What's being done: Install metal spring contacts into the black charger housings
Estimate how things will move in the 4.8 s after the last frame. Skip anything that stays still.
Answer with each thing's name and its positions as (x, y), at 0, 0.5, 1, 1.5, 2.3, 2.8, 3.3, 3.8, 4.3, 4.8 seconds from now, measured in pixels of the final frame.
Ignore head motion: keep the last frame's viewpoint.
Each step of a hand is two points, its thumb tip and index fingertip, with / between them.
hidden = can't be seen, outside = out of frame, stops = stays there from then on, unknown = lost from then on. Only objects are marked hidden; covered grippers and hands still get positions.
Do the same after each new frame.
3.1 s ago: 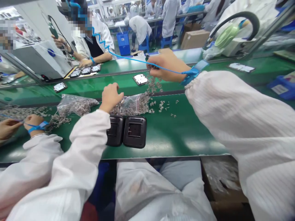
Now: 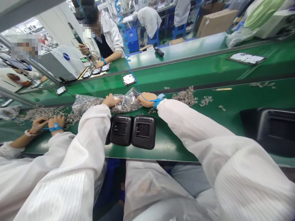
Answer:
clear bag of spring contacts: hidden (130, 103) (123, 99) (127, 102) stops
black charger housing: (274, 130) (274, 130) (274, 130) (274, 130) (274, 130) (268, 126) (209, 141) (206, 140) (205, 140) (206, 146)
right hand: (141, 104)/(141, 103) (154, 92)/(146, 88) (221, 98)/(215, 93) (205, 123)/(199, 121) (205, 124)/(199, 121) (264, 132)/(256, 126) (226, 129)/(217, 129) (211, 130)/(210, 134) (215, 134)/(208, 135) (229, 113)/(232, 110)

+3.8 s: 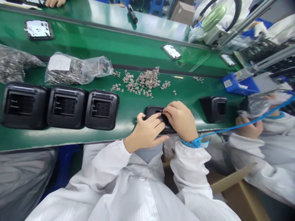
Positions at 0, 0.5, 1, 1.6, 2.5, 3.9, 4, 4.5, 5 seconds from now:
black charger housing: (25, 106) (25, 106) (25, 106) (25, 106) (2, 105) stops
black charger housing: (67, 107) (67, 107) (67, 107) (67, 107) (48, 108) (44, 107) stops
black charger housing: (101, 110) (101, 110) (101, 110) (101, 110) (87, 110) (83, 107) stops
black charger housing: (159, 119) (159, 119) (159, 124) (136, 115) (119, 114) (115, 109) stops
black charger housing: (215, 109) (215, 109) (215, 109) (215, 109) (215, 109) (215, 109) (215, 109) (215, 109) (192, 109)
left hand: (169, 136)/(162, 128) (170, 139)/(163, 127) (156, 151)/(161, 134) (153, 134)/(141, 118) (134, 128)/(124, 115) (163, 134)/(161, 116) (162, 134)/(161, 117) (160, 135)/(158, 124) (162, 135)/(160, 121)
right hand: (165, 110)/(163, 114) (167, 113)/(162, 115) (177, 98)/(179, 96) (175, 94)/(175, 90) (167, 96)/(166, 95) (181, 96)/(180, 97) (188, 97)/(187, 97) (199, 104)/(200, 103) (198, 105)/(194, 104)

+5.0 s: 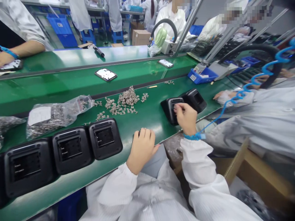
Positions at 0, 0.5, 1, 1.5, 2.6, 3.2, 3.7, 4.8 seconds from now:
black charger housing: (174, 110) (142, 127) (140, 128) (140, 127) (146, 130) (133, 131) (132, 127) (132, 127)
black charger housing: (195, 101) (195, 101) (195, 101) (195, 101) (195, 101) (195, 101) (195, 101) (167, 112)
left hand: (158, 145)/(152, 132) (163, 143)/(152, 131) (162, 142)/(153, 133) (160, 141)/(153, 133) (157, 145)/(151, 133) (155, 142)/(142, 131) (173, 142)/(173, 139) (173, 142)/(170, 126)
right hand: (176, 107)/(173, 106) (148, 120)/(145, 123) (145, 120)/(143, 122) (145, 120)/(145, 123) (148, 111)/(146, 112) (139, 111)/(138, 109) (152, 96)/(152, 96) (165, 106)/(165, 103)

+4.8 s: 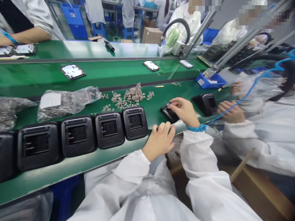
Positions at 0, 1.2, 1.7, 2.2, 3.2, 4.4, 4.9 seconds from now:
black charger housing: (171, 112) (162, 122) (161, 121) (161, 122) (164, 122) (157, 118) (157, 118)
left hand: (174, 141)/(173, 126) (179, 140)/(170, 129) (179, 141)/(170, 129) (180, 141)/(170, 129) (182, 147)/(173, 129) (156, 132)/(148, 125) (154, 132)/(148, 126)
right hand: (170, 105)/(170, 102) (166, 114)/(164, 117) (167, 114)/(164, 116) (167, 114)/(163, 114) (168, 117)/(169, 119) (161, 102)/(160, 102) (153, 95)/(153, 96)

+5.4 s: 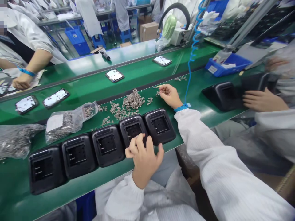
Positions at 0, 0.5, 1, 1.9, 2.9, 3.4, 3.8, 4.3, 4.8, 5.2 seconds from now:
black charger housing: (79, 156) (79, 156) (79, 156) (77, 157) (23, 183) (17, 191) (17, 191) (17, 191) (17, 191) hidden
black charger housing: (108, 145) (108, 145) (108, 145) (109, 145) (66, 166) (55, 172) stops
black charger housing: (134, 131) (132, 135) (132, 135) (135, 133) (99, 151) (85, 157) stops
black charger housing: (159, 126) (159, 126) (159, 126) (158, 127) (120, 147) (116, 145) stops
black charger housing: (222, 96) (222, 96) (222, 96) (222, 96) (222, 96) (222, 96) (199, 99) (151, 135) (145, 142) (144, 142)
metal spring contact: hidden (149, 134) (137, 166) (108, 161) (40, 187) hidden hidden hidden hidden hidden
metal spring contact: hidden (153, 130) (140, 167) (157, 136) (111, 155) hidden hidden hidden hidden hidden
left hand: (157, 144)/(150, 138) (152, 153)/(143, 139) (134, 169)/(138, 174) (104, 168)/(107, 169) (34, 193)/(40, 195) (149, 177)/(151, 186) (166, 155)/(163, 162) (165, 152)/(163, 154) (159, 148)/(158, 154) (158, 148)/(158, 154)
right hand: (159, 93)/(159, 90) (159, 129)/(156, 131) (150, 168)/(144, 169) (160, 138)/(155, 136) (115, 152)/(114, 157) (172, 106)/(173, 106) (206, 99)/(209, 93) (156, 124)/(153, 124) (153, 130)/(153, 132) (156, 131)/(152, 133)

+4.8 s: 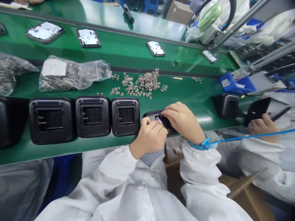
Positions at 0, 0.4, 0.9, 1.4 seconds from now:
right hand: (165, 114)/(161, 116) (166, 116)/(161, 117) (168, 118)/(162, 122) (167, 113)/(169, 118)

